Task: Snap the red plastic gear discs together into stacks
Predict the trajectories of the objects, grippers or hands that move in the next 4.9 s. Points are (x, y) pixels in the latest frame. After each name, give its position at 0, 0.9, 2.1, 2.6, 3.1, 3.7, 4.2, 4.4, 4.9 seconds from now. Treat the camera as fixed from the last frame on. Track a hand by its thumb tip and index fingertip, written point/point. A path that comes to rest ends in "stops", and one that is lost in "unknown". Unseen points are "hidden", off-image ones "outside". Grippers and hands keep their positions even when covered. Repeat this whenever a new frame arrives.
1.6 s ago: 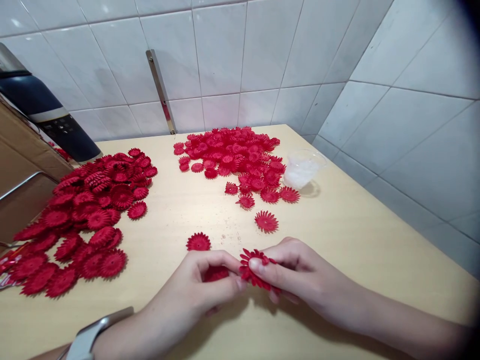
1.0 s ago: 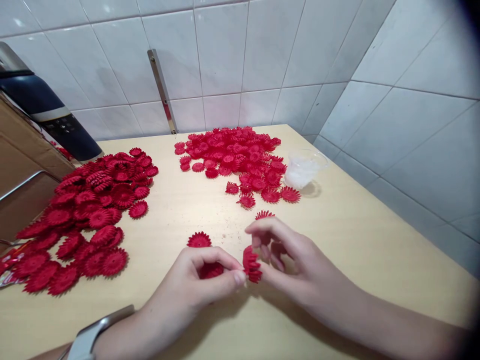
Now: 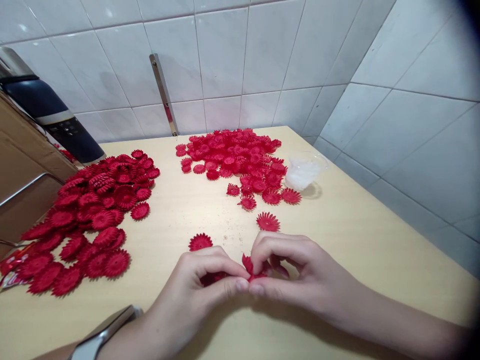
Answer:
red gear disc: (248, 266) (253, 225) hidden hidden hidden hidden hidden hidden hidden
red gear disc: hidden hidden (263, 249) (256, 266) (257, 263) (251, 273) (259, 231) (270, 223) hidden
left hand: (252, 281)/(255, 297) (215, 207)/(219, 212) (255, 254)/(253, 264) (244, 261)/(243, 272) (247, 265)/(250, 269) (237, 272)/(249, 284) (204, 196)/(208, 199) (217, 175)/(218, 174) (219, 230)/(223, 197)
right hand: (247, 287)/(257, 287) (270, 229)/(271, 243) (265, 250)/(265, 266) (254, 264)/(270, 283) (251, 261)/(287, 288) (243, 294)/(282, 303) (259, 235)/(290, 258) (271, 205)/(289, 231) (262, 229)/(270, 250)

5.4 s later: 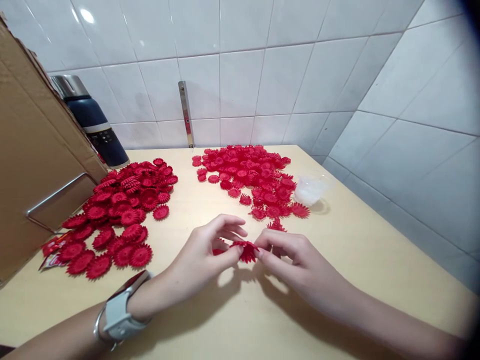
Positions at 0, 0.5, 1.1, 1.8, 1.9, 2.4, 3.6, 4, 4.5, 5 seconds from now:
red gear disc: (247, 251) (257, 250) (256, 250) (254, 250) (255, 250) (281, 226) hidden hidden hidden hidden
red gear disc: hidden hidden hidden hidden hidden hidden (266, 265) (269, 258) (269, 258) (263, 254)
left hand: (245, 248)/(246, 224) (247, 256)/(245, 234) (248, 260)/(246, 241) (252, 265)/(252, 243) (245, 255)/(248, 236) (212, 203)/(213, 191) (259, 255)/(266, 264) (256, 253)/(257, 252) (255, 247)/(256, 260) (269, 267)/(266, 288)
right hand: (257, 251)/(264, 271) (261, 248)/(279, 270) (259, 274)/(259, 264) (251, 264)/(260, 272) (258, 257)/(266, 265) (290, 224)/(298, 233) (261, 259)/(278, 286) (261, 250)/(285, 285) (264, 252)/(280, 287) (264, 252)/(286, 290)

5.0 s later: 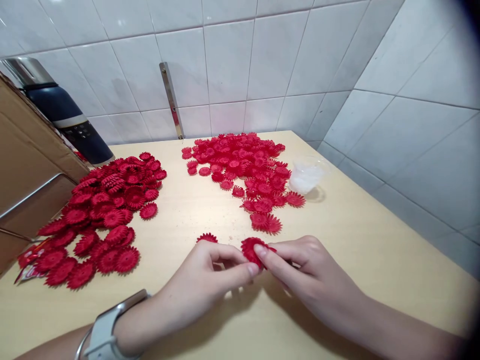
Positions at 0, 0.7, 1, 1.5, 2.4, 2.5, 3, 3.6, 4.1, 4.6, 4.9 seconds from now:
left hand: (260, 267)/(258, 290) (263, 272)/(254, 285) (252, 265)/(248, 281) (254, 257)/(255, 278) (258, 266)/(254, 261) (257, 265)/(255, 263) (259, 272)/(255, 278) (242, 260)/(247, 268) (228, 187)/(230, 193) (221, 198)/(216, 200) (215, 246)/(208, 248)
right hand: (255, 250)/(279, 290) (263, 252)/(265, 252) (263, 271)/(245, 265) (267, 262)/(256, 272) (263, 257)/(252, 261) (262, 256)/(253, 261) (254, 266)/(251, 274) (258, 251)/(257, 264) (279, 211)/(276, 221) (271, 209)/(276, 216) (258, 239)/(263, 247)

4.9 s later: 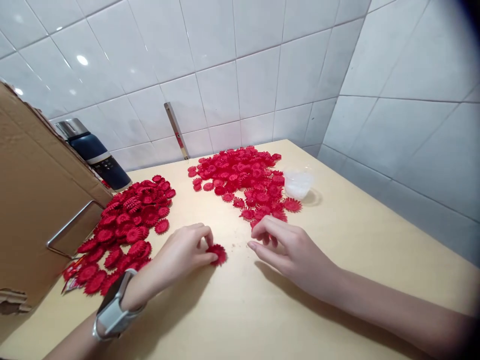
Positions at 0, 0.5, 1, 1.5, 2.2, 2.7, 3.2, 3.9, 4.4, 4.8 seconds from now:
red gear disc: (217, 255) (239, 255) (240, 253) (238, 258) (237, 260) (238, 260) (239, 266) (213, 236) (220, 245) (228, 259)
thin red gear disc: hidden hidden hidden hidden hidden hidden hidden (248, 266) (258, 224) hidden
left hand: (219, 252)/(214, 255) (241, 279)/(243, 267) (243, 282)/(245, 265) (241, 281)/(242, 253) (240, 286)/(240, 252) (244, 284)/(245, 256) (238, 281)/(243, 282) (203, 238)/(204, 244) (211, 246)/(214, 254) (221, 255)/(225, 264)
right hand: (253, 243)/(259, 250) (238, 271)/(248, 272) (244, 263)/(248, 268) (245, 264)/(251, 275) (243, 270)/(246, 274) (243, 270)/(252, 277) (256, 288)/(257, 290) (257, 280)/(263, 288) (268, 219)/(271, 223) (244, 257)/(252, 250)

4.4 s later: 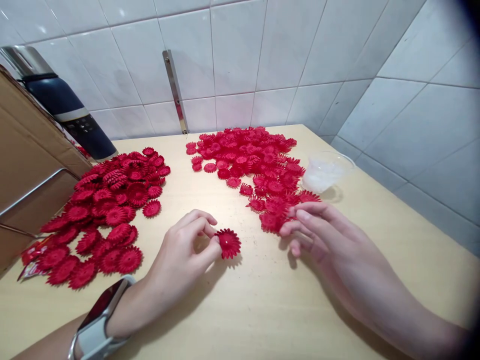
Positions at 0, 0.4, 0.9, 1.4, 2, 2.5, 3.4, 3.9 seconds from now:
red gear disc: (227, 243) (242, 265) (250, 271) (266, 264) (257, 266) (258, 264) (254, 265) (256, 271)
left hand: (212, 240)/(216, 250) (225, 254)/(231, 265) (239, 254)/(247, 274) (257, 283)/(259, 288) (257, 283)/(269, 293) (251, 273)/(264, 292) (249, 267)/(257, 286) (249, 272)/(256, 286)
right hand: (294, 215)/(293, 219) (260, 262)/(269, 252) (259, 262)/(275, 259) (265, 256)/(278, 262) (261, 261)/(267, 268) (268, 273)/(256, 277) (259, 275)/(263, 278) (259, 286)/(265, 282)

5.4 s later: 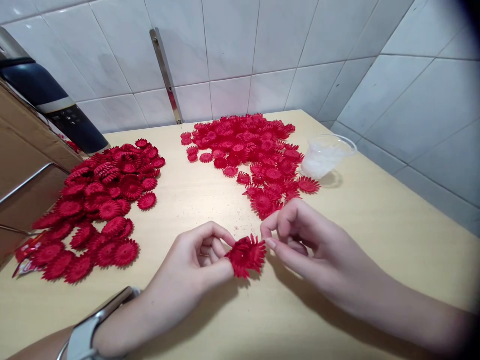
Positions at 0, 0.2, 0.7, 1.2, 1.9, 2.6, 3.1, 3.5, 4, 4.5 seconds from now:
red gear disc: (246, 256) (245, 255) (252, 208) (236, 122) hidden hidden hidden hidden hidden hidden
left hand: (254, 261)/(242, 254) (250, 262)/(238, 251) (238, 212)/(233, 206) (239, 134)/(232, 137) (220, 157)/(227, 173) (226, 163)/(217, 160) (206, 123)/(204, 146) (208, 135)/(219, 117) (244, 108)/(245, 135) (240, 121)/(241, 139)
right hand: (269, 241)/(283, 246) (274, 243)/(270, 247) (276, 210)/(260, 223) (249, 118)/(245, 112) (262, 162)/(239, 160) (265, 149)/(245, 147) (252, 94)/(242, 94) (250, 107)/(246, 93) (255, 109)/(241, 104) (240, 108)/(232, 107)

